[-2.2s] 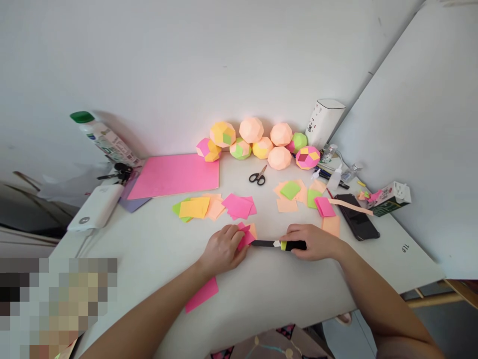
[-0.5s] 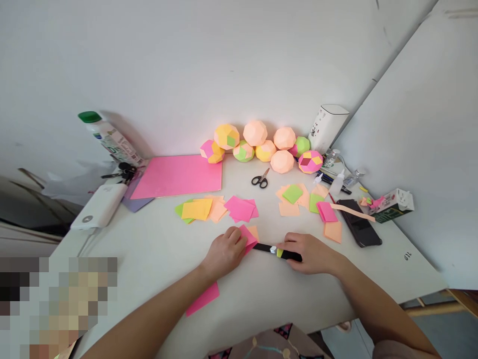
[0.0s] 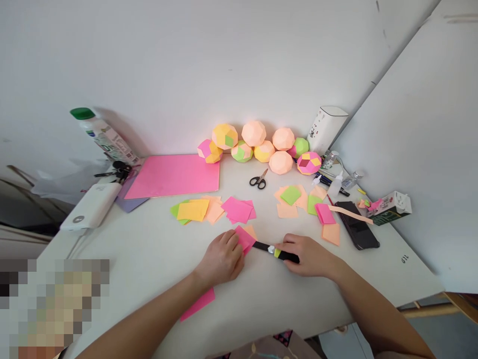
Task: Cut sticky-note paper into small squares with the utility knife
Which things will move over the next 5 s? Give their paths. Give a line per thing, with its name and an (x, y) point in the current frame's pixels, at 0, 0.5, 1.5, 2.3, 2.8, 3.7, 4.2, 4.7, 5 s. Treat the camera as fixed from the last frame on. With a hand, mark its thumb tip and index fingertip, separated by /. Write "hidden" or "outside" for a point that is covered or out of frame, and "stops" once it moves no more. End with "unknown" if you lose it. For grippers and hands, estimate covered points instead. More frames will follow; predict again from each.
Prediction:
black and yellow-green utility knife: (284, 255) (284, 255) (286, 257) (284, 253) (280, 249) (274, 243) (272, 242) (291, 239) (291, 245)
left hand: (242, 252)/(238, 259) (244, 248)/(250, 244) (257, 285)/(259, 241) unknown
right hand: (290, 260)/(273, 249) (289, 259)/(273, 250) (291, 262)/(276, 250) (289, 257)/(274, 245) (286, 252)/(272, 240) (277, 247)/(265, 234) (272, 244)/(263, 231) (296, 241)/(281, 233) (296, 247)/(280, 240)

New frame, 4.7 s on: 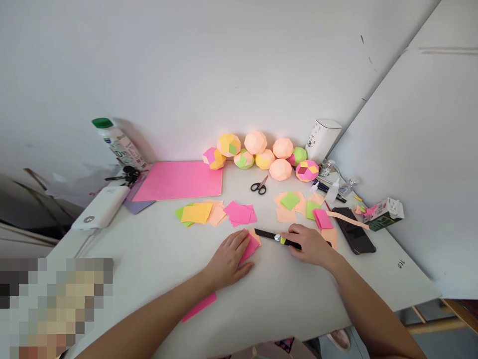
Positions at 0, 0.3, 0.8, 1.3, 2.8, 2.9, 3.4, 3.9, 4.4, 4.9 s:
black and yellow-green utility knife: (290, 242) (289, 248) (282, 250) (284, 250) (285, 255) (285, 255) (282, 257) stops
folded pink sticky-note paper: (249, 247) (248, 248) (237, 242) stops
left hand: (252, 262)/(254, 238) (250, 257)/(252, 238) (242, 242)/(248, 232) (237, 243)/(244, 233) stops
right hand: (294, 245)/(280, 237) (294, 250)/(278, 243) (287, 251)/(272, 244) (289, 252)/(274, 246) (291, 255)/(274, 251) (291, 256)/(275, 251) (288, 259)/(272, 255) stops

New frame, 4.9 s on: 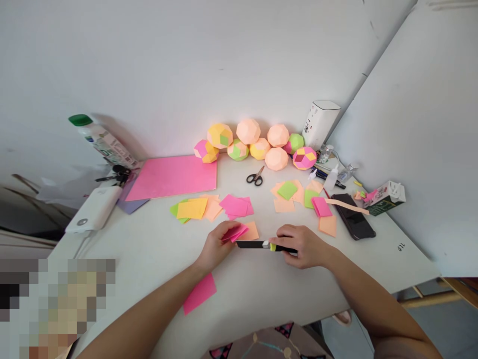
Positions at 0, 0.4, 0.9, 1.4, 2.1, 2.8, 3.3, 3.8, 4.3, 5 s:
black and yellow-green utility knife: (280, 248) (281, 248) (284, 248) (287, 250) (283, 246) (286, 237) (292, 239) (292, 245) stops
folded pink sticky-note paper: (235, 233) (235, 234) (237, 234) (240, 236) (241, 236) (233, 207) stops
folded peach sticky-note paper: (250, 232) (250, 232) (250, 232) (250, 232) (250, 232) (250, 232) (250, 235) (248, 241) stops
left hand: (233, 239)/(241, 226) (236, 237)/(241, 226) (236, 237)/(242, 226) (234, 239)/(244, 228) (232, 242)/(242, 236) (224, 220)/(231, 209) (243, 246)/(252, 236) (238, 245)/(251, 241) (240, 249)/(253, 237) (242, 249)/(253, 237)
right hand: (287, 249)/(270, 246) (287, 250)/(270, 246) (291, 250)/(273, 246) (295, 252)/(276, 249) (288, 247)/(273, 241) (289, 239)/(275, 230) (298, 241)/(281, 237) (299, 247)/(280, 245) stops

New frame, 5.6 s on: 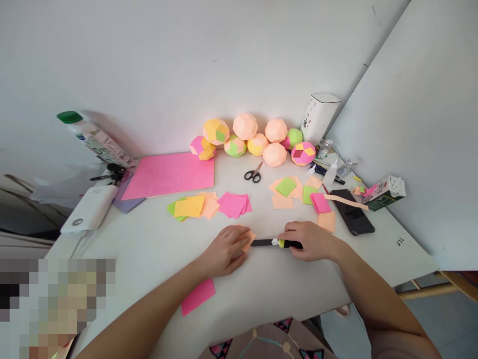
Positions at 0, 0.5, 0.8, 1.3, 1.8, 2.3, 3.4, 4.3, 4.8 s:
black and yellow-green utility knife: (288, 243) (289, 248) (288, 250) (288, 252) (288, 248) (278, 246) (291, 234) (292, 242) (292, 243)
left hand: (245, 253)/(256, 240) (254, 287)/(258, 237) (254, 291)/(259, 239) unknown
right hand: (294, 245)/(277, 242) (295, 251)/(279, 247) (295, 254)/(281, 250) (294, 255)/(281, 252) (290, 250)/(278, 246) (283, 246)/(270, 236) (296, 235)/(278, 231) (299, 245)/(277, 244) (298, 245)/(278, 242)

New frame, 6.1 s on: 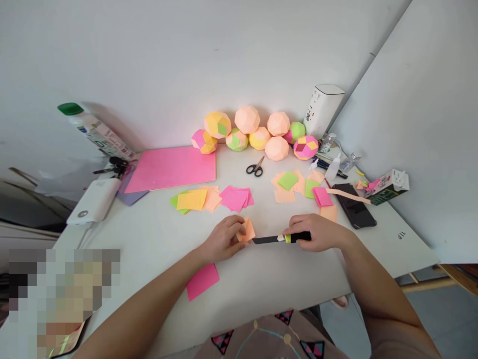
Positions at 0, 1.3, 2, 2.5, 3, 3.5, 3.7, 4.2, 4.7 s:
black and yellow-green utility knife: (294, 237) (296, 239) (293, 242) (290, 248) (284, 254) (284, 254) (285, 251) (281, 248) (278, 242)
right hand: (302, 240)/(280, 238) (304, 242)/(282, 240) (299, 244)/(280, 242) (297, 253)/(280, 248) (289, 258)/(276, 251) (289, 258)/(275, 248) (289, 256)/(275, 246) (284, 252)/(272, 239) (280, 246)/(270, 234)

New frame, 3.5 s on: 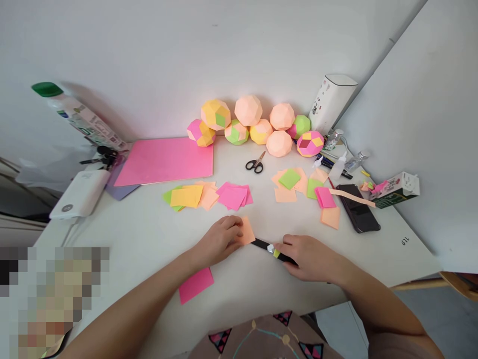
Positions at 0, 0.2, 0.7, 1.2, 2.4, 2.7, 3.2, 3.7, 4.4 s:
black and yellow-green utility knife: (282, 257) (284, 254) (279, 250) (277, 244) (290, 229) (291, 231) (294, 240) stops
left hand: (239, 239)/(239, 241) (239, 239)/(239, 241) (238, 239)/(239, 240) (239, 240)/(239, 240) (241, 243)/(243, 239) (240, 237)/(243, 237) (247, 243)/(246, 225) (242, 236)/(242, 231) (234, 232)/(236, 235)
right hand: (288, 262)/(274, 250) (287, 260)/(273, 248) (283, 255)/(271, 240) (279, 248)/(268, 235) (291, 232)/(279, 220) (294, 236)/(278, 225) (300, 243)/(281, 238) (297, 243)/(278, 236) (300, 246)/(279, 242)

